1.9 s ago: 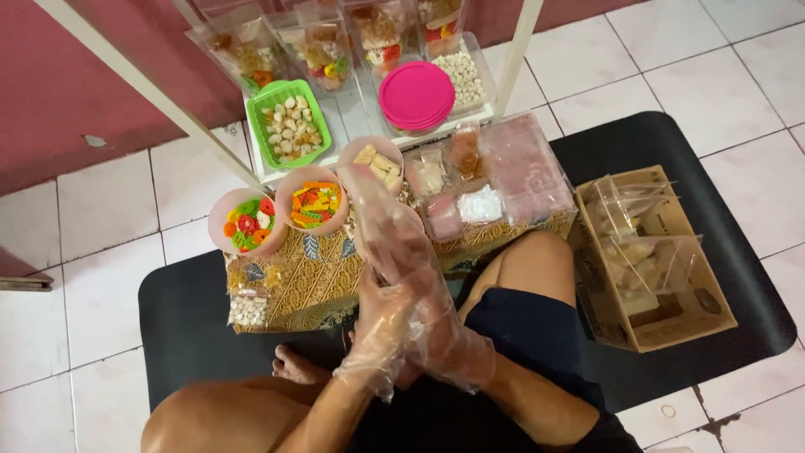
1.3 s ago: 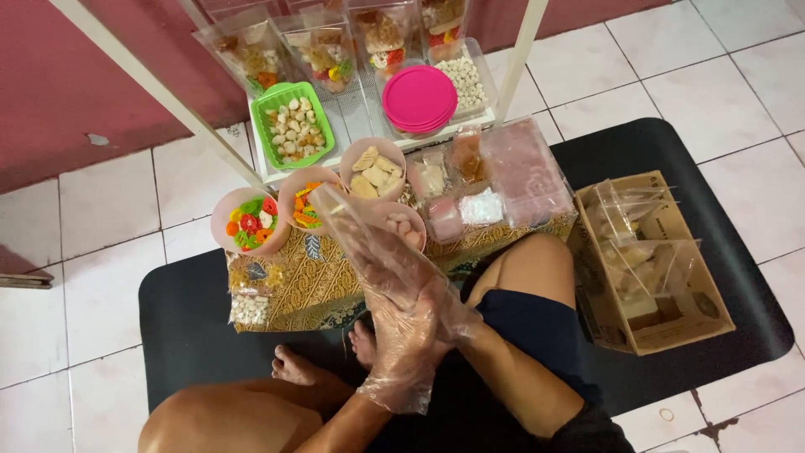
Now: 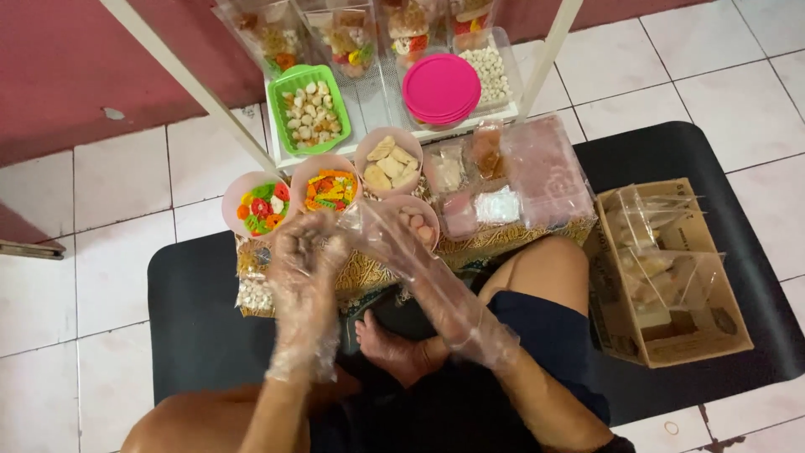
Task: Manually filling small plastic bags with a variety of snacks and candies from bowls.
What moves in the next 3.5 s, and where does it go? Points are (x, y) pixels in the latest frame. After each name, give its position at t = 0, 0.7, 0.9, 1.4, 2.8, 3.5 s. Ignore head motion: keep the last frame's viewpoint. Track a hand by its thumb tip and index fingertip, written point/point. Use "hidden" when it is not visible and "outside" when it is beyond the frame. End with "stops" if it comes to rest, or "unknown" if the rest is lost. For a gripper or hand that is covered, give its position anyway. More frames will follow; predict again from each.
clear plastic zip pouch: (402, 258) (405, 268) (408, 273) (375, 311) (356, 306) (359, 363)
left hand: (338, 243)/(332, 224) (463, 314)/(438, 269) (458, 310)/(423, 286) (360, 261)/(368, 236) (352, 293)/(316, 255) (400, 380)/(323, 314)
right hand: (411, 277)/(385, 229) (403, 302)/(372, 220) (408, 314)/(381, 224) (350, 318)/(349, 267) (374, 356)/(375, 297) (416, 355)/(402, 305)

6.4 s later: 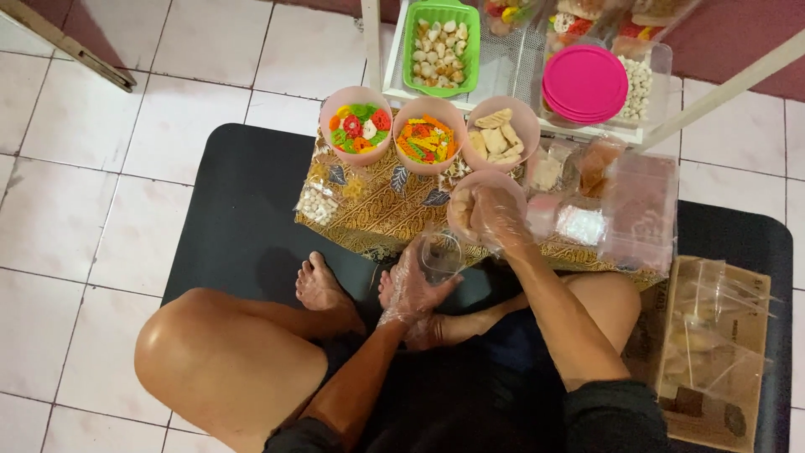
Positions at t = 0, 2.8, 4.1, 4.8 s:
right hand: (480, 190)/(463, 203) (472, 204)/(475, 182) (468, 189)/(465, 185) (474, 215)/(484, 216)

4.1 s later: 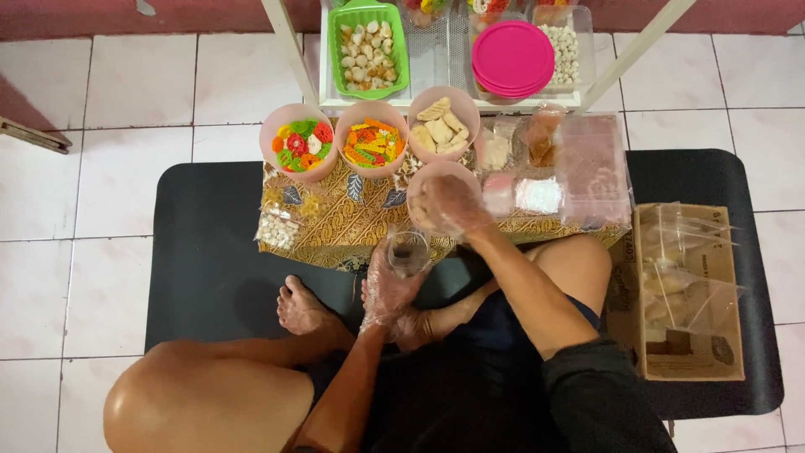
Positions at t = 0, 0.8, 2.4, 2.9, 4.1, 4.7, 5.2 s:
right hand: (425, 185)/(421, 182) (433, 210)/(444, 209) (426, 195)/(427, 165) (435, 216)/(427, 217) (421, 242)/(419, 238) (425, 199)/(424, 196) (430, 167)/(424, 174)

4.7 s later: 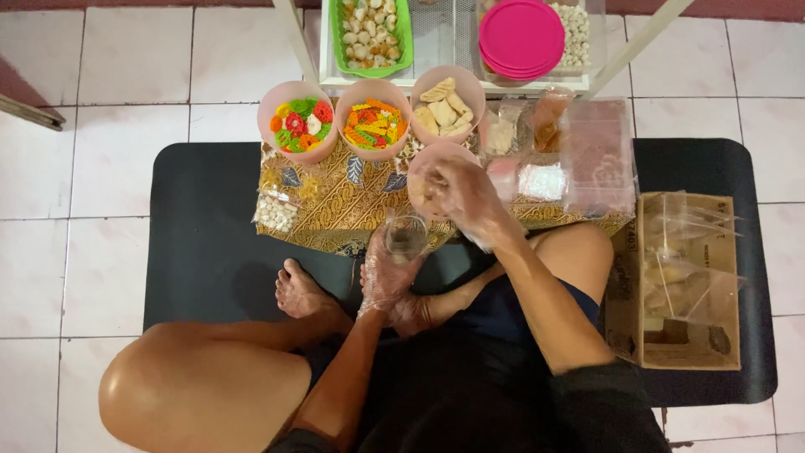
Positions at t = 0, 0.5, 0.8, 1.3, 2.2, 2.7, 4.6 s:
clear plastic zip pouch: (405, 238) (405, 240) (403, 240) (405, 238) (402, 241) (401, 238) (378, 305)
pale round cracker: hidden hidden (421, 184) (412, 224) (410, 232) (409, 228) hidden
left hand: (431, 247)/(396, 224) (434, 243)/(402, 221) (437, 245)/(396, 220) (432, 243)/(405, 223) (426, 245)/(398, 225) (432, 245)/(402, 222) (380, 252)/(382, 238)
right hand: (424, 186)/(423, 184) (429, 154)/(424, 161) (424, 176)/(424, 175) (419, 228)/(424, 224) (420, 228)/(417, 227) (420, 231)/(415, 230) (382, 249)/(376, 250)

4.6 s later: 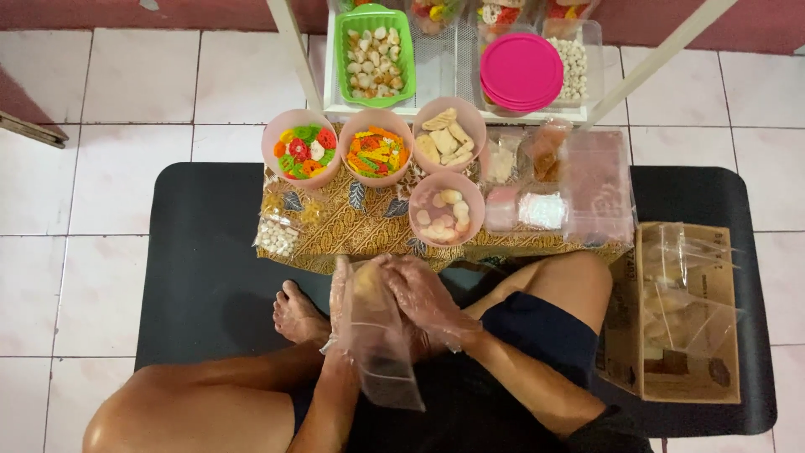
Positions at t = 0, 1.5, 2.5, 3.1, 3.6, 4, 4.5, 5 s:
clear plastic zip pouch: (377, 330) (369, 260) (359, 244) stops
orange and green snack sticks: hidden (370, 132) (344, 203) hidden hidden hidden hidden hidden
left hand: (380, 276)/(382, 261) (324, 244)/(354, 244) (316, 245)/(344, 240) (316, 242)/(341, 238) (323, 248)/(346, 237) (311, 244)/(347, 238) (313, 243)/(341, 242) (312, 246)/(340, 245)
right hand: (383, 273)/(377, 273) (367, 139)/(366, 131) (337, 205)/(341, 205) (344, 144)/(337, 134) (353, 137)/(341, 140) (334, 184)/(333, 183) (354, 134)/(342, 138) (347, 141)/(344, 135)

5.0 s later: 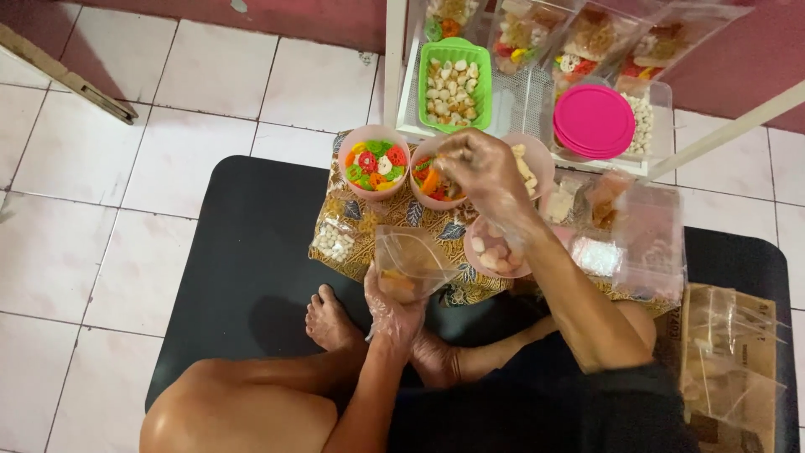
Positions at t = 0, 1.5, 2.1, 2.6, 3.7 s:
right hand: (442, 163)/(440, 157) (378, 153)/(374, 150) (392, 145)/(387, 150) (385, 154)/(383, 152) (370, 157)/(376, 152)

